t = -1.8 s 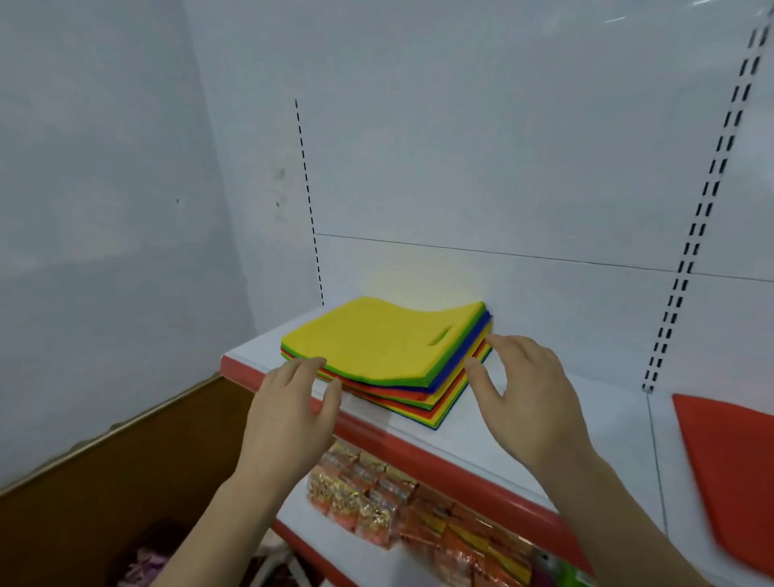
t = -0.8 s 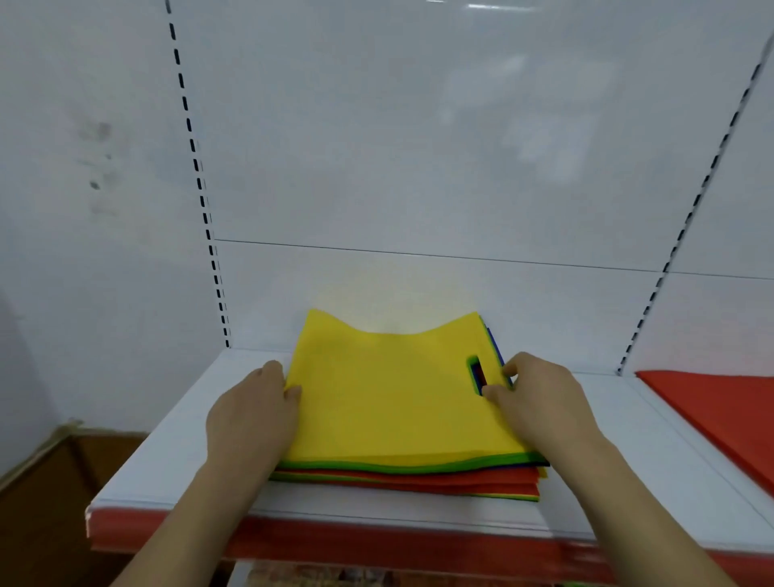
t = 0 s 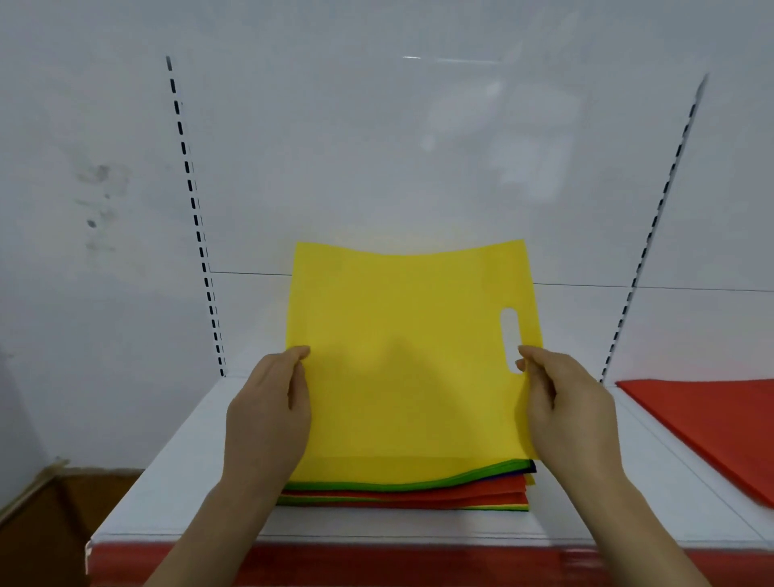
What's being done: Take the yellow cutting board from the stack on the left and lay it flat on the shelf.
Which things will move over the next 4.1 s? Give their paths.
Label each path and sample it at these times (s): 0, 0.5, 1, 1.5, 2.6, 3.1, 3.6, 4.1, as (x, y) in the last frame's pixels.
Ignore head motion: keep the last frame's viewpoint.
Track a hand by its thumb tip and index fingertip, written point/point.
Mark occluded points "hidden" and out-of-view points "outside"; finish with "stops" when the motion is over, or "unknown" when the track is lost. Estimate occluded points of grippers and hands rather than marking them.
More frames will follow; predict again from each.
yellow cutting board: (414, 353) (472, 347) outside outside outside outside outside outside
left hand: (298, 368)/(307, 346) (365, 380)/(362, 338) (654, 424)/(660, 377) outside outside outside outside outside
right hand: (540, 366)/(522, 347) (599, 399)/(597, 360) outside outside outside outside outside outside

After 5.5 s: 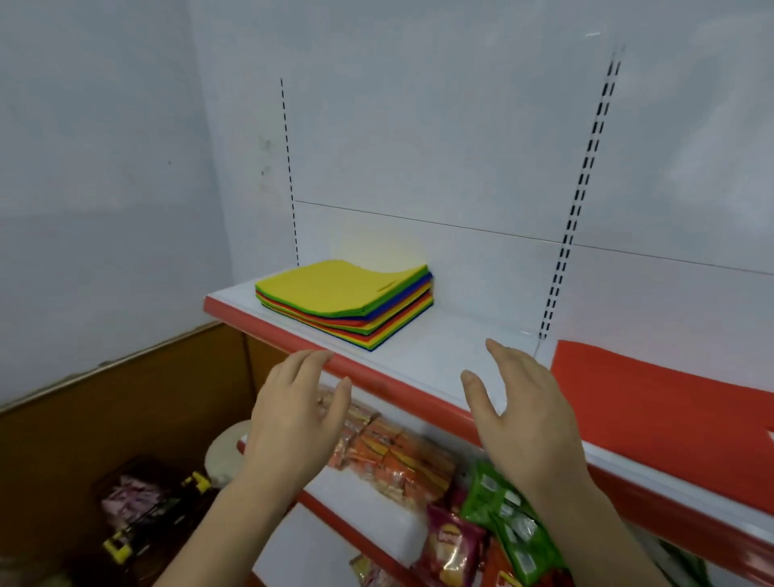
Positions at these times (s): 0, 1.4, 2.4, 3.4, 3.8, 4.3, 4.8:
yellow cutting board: (339, 286) (313, 269) (298, 223) (491, 293) outside outside outside
left hand: (346, 378)/(334, 347) (299, 269)/(289, 273) (287, 241)/(298, 231) (456, 305)/(475, 274) (707, 431)/(749, 386) outside outside
right hand: (469, 373)/(486, 336) (377, 286)/(393, 289) (378, 262)/(386, 247) (631, 465)/(685, 444) unknown

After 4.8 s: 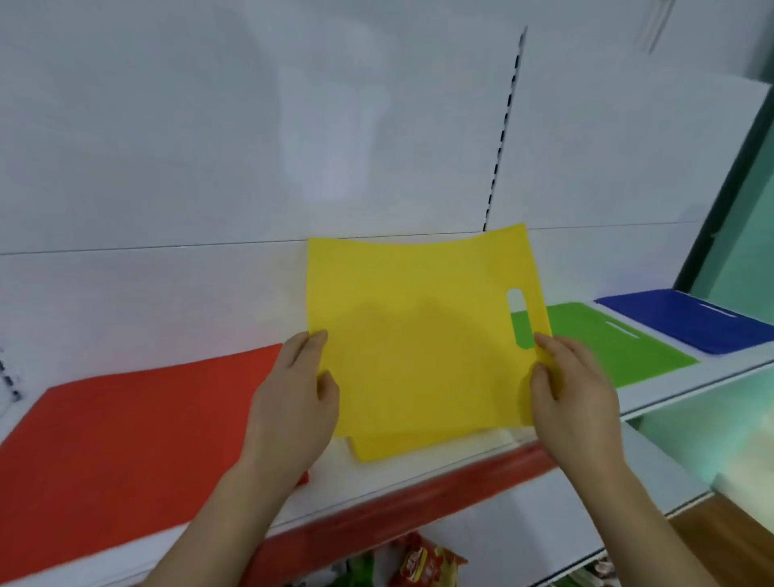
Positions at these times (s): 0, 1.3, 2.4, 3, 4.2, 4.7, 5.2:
yellow cutting board: (426, 335) (434, 377) stops
left hand: (324, 370)/(323, 325) (363, 404)/(352, 424) outside unknown
right hand: (544, 365)/(538, 337) (509, 369)/(515, 372) (199, 544)/(205, 475) outside outside outside outside

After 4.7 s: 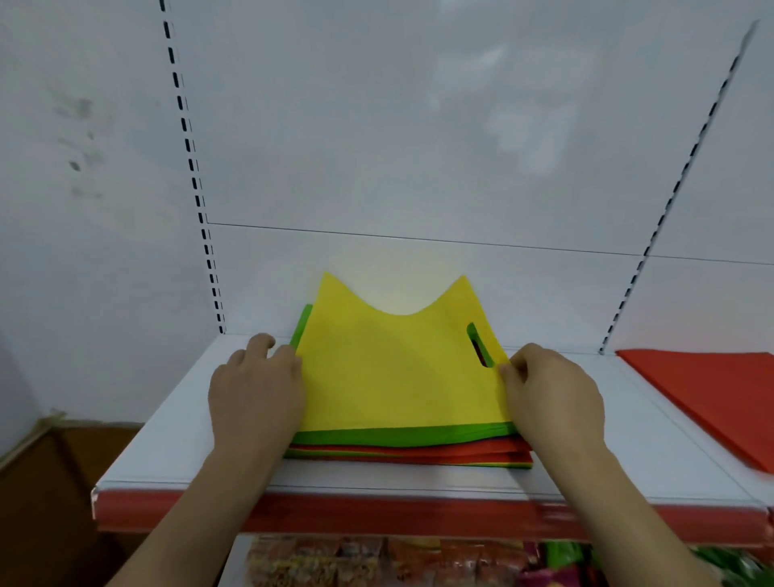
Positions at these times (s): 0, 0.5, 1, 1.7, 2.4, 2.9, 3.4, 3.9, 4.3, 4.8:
yellow cutting board: (397, 366) (423, 317) (475, 315) outside outside outside outside outside outside outside
left hand: (284, 367)/(280, 381) (296, 341)/(314, 323) (356, 340)/(356, 304) (666, 394)/(676, 350) outside outside outside outside outside outside
right hand: (511, 361)/(516, 373) (558, 356)/(546, 319) (599, 375)/(612, 334) outside outside outside outside outside outside outside

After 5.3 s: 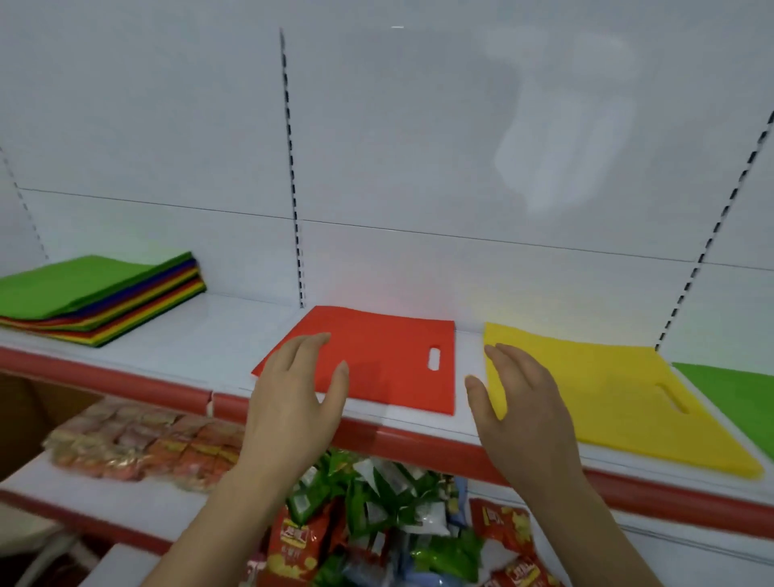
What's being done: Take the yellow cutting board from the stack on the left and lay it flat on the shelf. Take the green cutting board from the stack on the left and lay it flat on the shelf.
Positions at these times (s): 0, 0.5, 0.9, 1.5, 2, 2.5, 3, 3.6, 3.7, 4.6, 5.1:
green cutting board: (82, 283) (82, 283) (82, 283) (82, 283) (79, 285) (70, 260) (70, 236) (115, 245) (128, 251) (520, 538) outside
left hand: (343, 362)/(329, 333) (56, 372)/(47, 346) outside (3, 282)/(3, 279) (31, 275)/(14, 280) outside/(14, 252) outside (36, 260)/(40, 235) (43, 259)/(54, 238) (334, 422)/(361, 383) (634, 452)/(666, 417)
right hand: (473, 376)/(486, 349) (197, 352)/(221, 323) (117, 307)/(143, 290) (97, 263)/(134, 253) (112, 284)/(133, 279) (102, 267)/(99, 271) (84, 259)/(94, 245) (91, 298)/(98, 265) (98, 310)/(104, 276) outside outside

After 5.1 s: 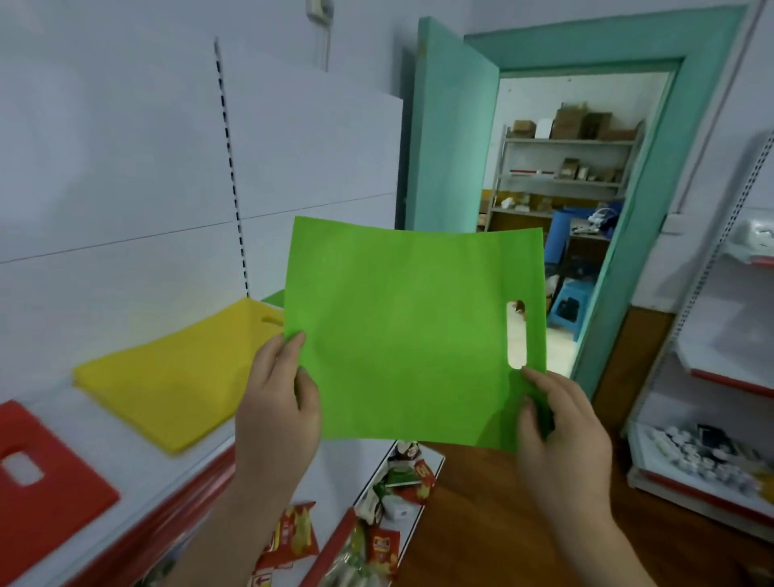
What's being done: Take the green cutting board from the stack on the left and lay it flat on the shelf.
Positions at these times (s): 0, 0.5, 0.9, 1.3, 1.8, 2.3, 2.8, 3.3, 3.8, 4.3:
green cutting board: (415, 334) (421, 291) (372, 279) (348, 293) (332, 308) (327, 310) (324, 307) (324, 307) (324, 307) hidden
left hand: (298, 372)/(299, 335) (363, 320)/(358, 295) (340, 304)/(327, 283) (332, 305)/(315, 293) (327, 321)/(313, 318) (326, 317)/(323, 327) (344, 287)/(324, 293) (331, 329)/(309, 330) (248, 466)/(186, 484) unknown
right hand: (525, 402)/(527, 367) (507, 308)/(501, 290) (447, 277)/(441, 265) (411, 269)/(404, 260) (392, 277)/(385, 273) (384, 281)/(386, 284) (386, 275)/(379, 266) (373, 281)/(352, 271) (330, 334)/(289, 310) (1, 584)/outside

